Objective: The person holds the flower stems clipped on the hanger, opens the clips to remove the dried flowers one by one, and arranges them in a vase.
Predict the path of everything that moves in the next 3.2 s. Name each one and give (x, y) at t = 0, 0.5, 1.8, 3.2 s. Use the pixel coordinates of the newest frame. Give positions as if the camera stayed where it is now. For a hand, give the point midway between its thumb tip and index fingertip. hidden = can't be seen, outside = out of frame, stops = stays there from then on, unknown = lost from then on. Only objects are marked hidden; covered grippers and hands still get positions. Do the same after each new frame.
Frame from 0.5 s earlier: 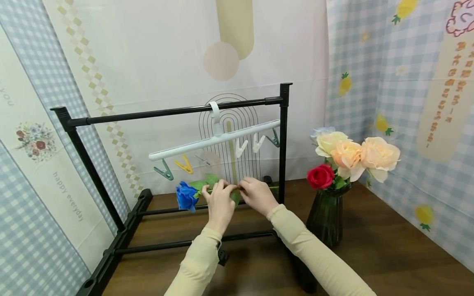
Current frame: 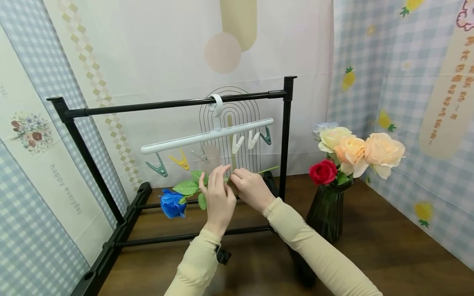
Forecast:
blue rose with leafy stem: (178, 201) (194, 179) (297, 97) (355, 134)
left hand: (230, 175) (256, 198) (312, 198) (328, 194)
right hand: (234, 182) (256, 171) (325, 149) (349, 177)

